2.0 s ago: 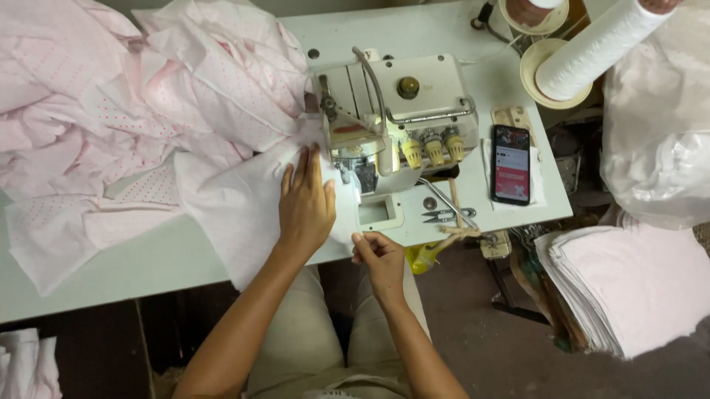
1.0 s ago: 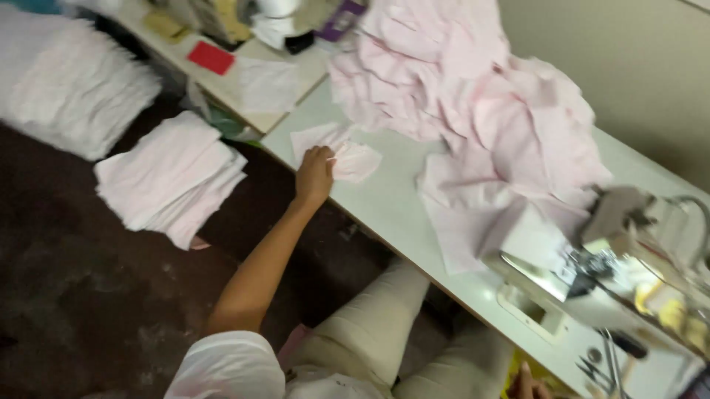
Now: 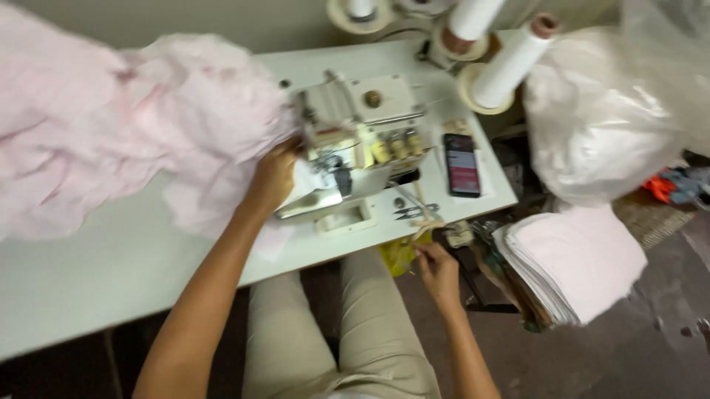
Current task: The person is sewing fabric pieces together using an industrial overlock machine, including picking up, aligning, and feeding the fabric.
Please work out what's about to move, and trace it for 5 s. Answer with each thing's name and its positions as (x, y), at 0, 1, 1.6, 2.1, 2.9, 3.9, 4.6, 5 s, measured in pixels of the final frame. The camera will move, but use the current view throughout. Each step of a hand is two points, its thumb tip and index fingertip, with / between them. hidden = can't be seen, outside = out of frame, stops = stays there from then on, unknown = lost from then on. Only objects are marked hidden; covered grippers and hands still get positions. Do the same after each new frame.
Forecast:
black thread snips: (416, 211) (483, 224) (364, 242) (408, 246) (468, 252) (359, 316) (601, 396) outside
chain of sewn pink fabric pieces: (144, 127) (194, 123) (136, 134) (141, 129) (223, 135) (143, 132) (126, 187) (216, 230)
pink fabric piece: hidden hidden hidden hidden hidden hidden (505, 386) outside
left hand: (294, 159)/(308, 148) (270, 221)/(260, 216) (278, 216)/(275, 217) (291, 227)/(288, 227) (319, 309)/(316, 309) (269, 90)/(252, 77) (291, 274)/(288, 246) (435, 334)/(433, 325)
right hand: (417, 254)/(413, 245) (494, 238)/(492, 232) (366, 234)/(358, 238) (309, 197)/(311, 195) (457, 249)/(468, 243) (332, 310)/(332, 311) (570, 365)/(572, 365) outside

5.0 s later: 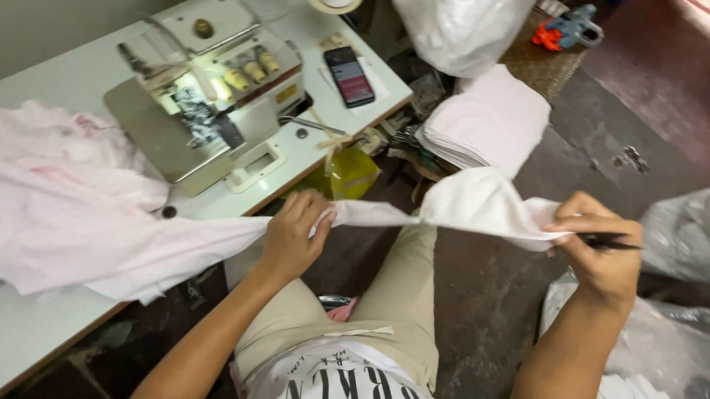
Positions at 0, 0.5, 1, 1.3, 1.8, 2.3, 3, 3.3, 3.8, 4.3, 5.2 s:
black thread snips: (608, 242) (629, 225) (572, 270) (573, 242) (470, 317) (386, 278) (539, 304) (584, 279) (466, 317) (492, 311) (566, 295)
chain of sewn pink fabric pieces: (89, 211) (137, 225) (158, 210) (171, 210) (171, 234) (157, 223) (183, 211) (237, 208) (169, 243) (128, 215) (161, 213)
pink fabric piece: (488, 205) (537, 218) (473, 268) (470, 213) (429, 241) (419, 242) (419, 242) (419, 242) hidden hidden hidden
pink fabric piece: hidden hidden (326, 260) (345, 187) (327, 260) (333, 270) (457, 299) (496, 224) (413, 244) stops
pink fabric piece: hidden hidden hidden hidden hidden hidden (314, 249) (376, 208) (329, 264) (331, 266) (443, 299)
left hand: (331, 213)/(330, 208) (397, 253)/(400, 241) (349, 202)/(368, 187) (363, 170)/(378, 161) (333, 284)/(340, 281) (352, 301)/(358, 305) (288, 238)/(289, 226) (354, 177)/(361, 177) (322, 284)/(324, 285) (343, 303)/(345, 306) (282, 242)/(263, 230)
right hand: (557, 235)/(549, 225) (588, 193)/(590, 190) (540, 255)/(545, 251) (550, 222)/(557, 224) (458, 304)/(462, 307) (380, 275)/(379, 272) (513, 311)/(514, 308) (566, 250)/(565, 248) (452, 307)/(464, 310) (360, 298)/(347, 268) (534, 294)/(543, 285)

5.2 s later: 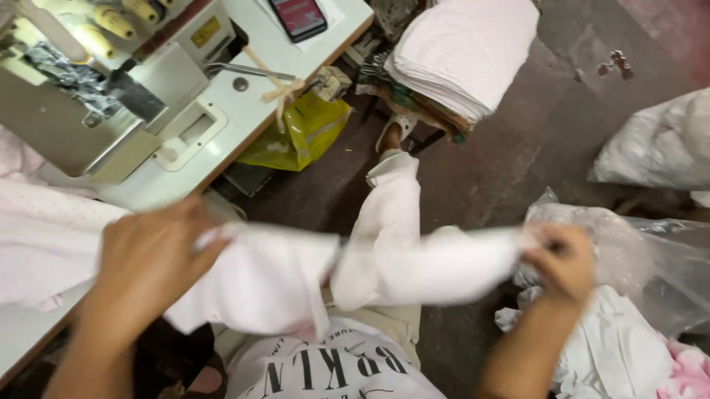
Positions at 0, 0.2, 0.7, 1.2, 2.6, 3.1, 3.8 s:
black thread snips: (557, 248) (557, 214) (462, 260) (363, 233) (407, 246) (328, 261) (545, 216)
chain of sewn pink fabric pieces: (50, 238) (83, 223) (113, 225) (18, 217) (97, 239) outside (110, 247)
pink fabric piece: (427, 266) (433, 207) (417, 191) (388, 207) hidden hidden hidden
pink fabric piece: (266, 277) (314, 193) (296, 207) (293, 248) (388, 202) (380, 210) hidden
left hand: (231, 239)/(206, 226) (283, 177)/(272, 182) (302, 253)/(303, 248) (315, 266)/(307, 274) (297, 264)/(294, 264) (294, 270)/(294, 270) (300, 202)/(300, 202)
right hand: (523, 250)/(533, 238) (525, 189)/(535, 185) (447, 250)/(452, 249) (349, 236)/(346, 233) (393, 242)/(397, 232) (310, 274)/(305, 269) (535, 194)/(525, 192)

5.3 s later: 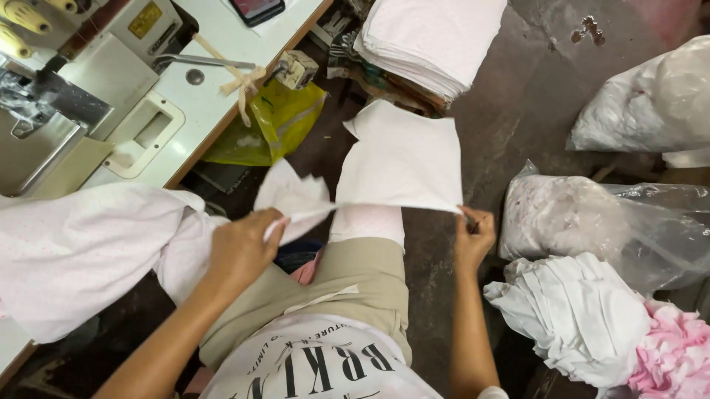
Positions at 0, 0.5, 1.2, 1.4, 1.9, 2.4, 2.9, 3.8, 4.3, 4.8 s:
black thread snips: (472, 225) (352, 234) (478, 195) (549, 174) (432, 247) (342, 226) (326, 240) (371, 178) (296, 229) (241, 257)
chain of sewn pink fabric pieces: (89, 255) (71, 263) outside (11, 263) (91, 256) (38, 258) outside outside outside outside
pink fabric piece: (402, 161) (346, 204) (346, 204) (346, 204) hidden hidden hidden hidden hidden hidden
pink fabric piece: (294, 199) (293, 245) (387, 229) (427, 153) (370, 200) stops
left hand: (284, 224)/(282, 219) (296, 268)/(295, 271) (171, 240)/(179, 223) (204, 190)/(208, 212) (269, 263)/(277, 248) (280, 281)/(285, 261) (302, 263)/(302, 249) (237, 264)/(232, 254) (166, 344)/(183, 313) outside
right hand: (459, 213)/(460, 208) (344, 238)/(342, 228) (443, 196)/(457, 199) (519, 151)/(524, 150) (416, 243)/(430, 242) (327, 233)/(323, 222) (311, 250)/(302, 231) (343, 176)/(339, 170) (286, 231)/(281, 228) (238, 273)/(224, 258)

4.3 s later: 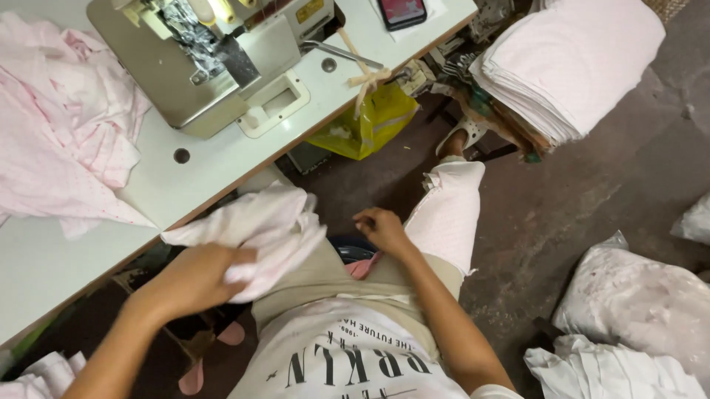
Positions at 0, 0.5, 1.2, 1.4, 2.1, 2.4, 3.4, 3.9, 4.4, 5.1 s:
black thread snips: (367, 225) (311, 235) (329, 203) (335, 254) (312, 237) (533, 202) (690, 285) (532, 268) (434, 258) (581, 378)
chain of sewn pink fabric pieces: (67, 133) (46, 138) (42, 140) (41, 148) (24, 163) (2, 150) (203, 199) (249, 208) (255, 210) (123, 167)
pink fabric piece: hidden (312, 216) (277, 221) (309, 223) (287, 248) (437, 177) (554, 205) (451, 215) stops
pink fabric piece: hidden hidden hidden hidden hidden hidden (407, 168) (354, 216) (365, 244) (445, 318)
left hand: (244, 288)/(261, 266) (140, 363)/(127, 356) (38, 308)/(18, 313) (40, 312)/(19, 317) (62, 302)/(46, 315) (140, 269)/(135, 285) (368, 153)/(365, 143) (339, 257)/(342, 254) (347, 266)/(355, 264) (261, 243)/(269, 242)
right hand: (357, 224)/(353, 219) (304, 248)/(296, 230) (322, 208)/(327, 204) (325, 255)/(329, 254) (312, 252)/(314, 245) (500, 188)/(513, 199) (654, 256)/(666, 252) (487, 297)/(505, 290) (423, 258)/(423, 246) (527, 380)/(511, 374)

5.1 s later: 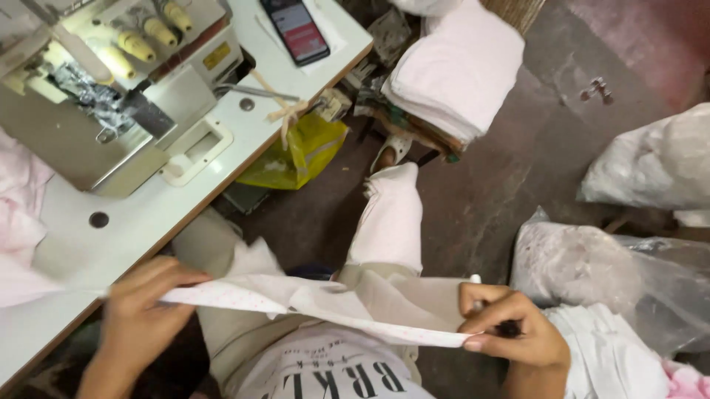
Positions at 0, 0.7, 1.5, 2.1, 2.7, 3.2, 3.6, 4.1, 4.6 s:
black thread snips: (507, 328) (485, 257) (354, 276) (535, 243) (369, 253) (348, 267) (416, 205) (588, 294) (561, 222)
chain of sewn pink fabric pieces: (22, 233) (115, 247) outside (111, 224) (91, 242) outside outside outside (120, 235)
pink fabric piece: (388, 308) (425, 189) (383, 215) hidden hidden hidden hidden hidden hidden
pink fabric piece: hidden (305, 213) (312, 277) (441, 176) (389, 212) stops
pink fabric piece: hidden hidden hidden (315, 222) (324, 266) (291, 270) (351, 239) (460, 274) (462, 181)
left hand: (200, 283)/(208, 280) (316, 249)/(321, 244) (324, 290)/(323, 278) (297, 228)/(298, 217) (320, 265)/(312, 269) (304, 243)/(312, 245) (159, 203)/(122, 238) (246, 347)/(259, 342) (330, 195)/(322, 187)
right hand: (467, 343)/(455, 343) (471, 245)/(473, 242) (339, 296)/(330, 287) (505, 224)/(517, 219) (357, 255)/(358, 245) (329, 272)/(319, 235) (387, 222)/(381, 166) (539, 277)/(535, 264) (543, 196)/(547, 197)

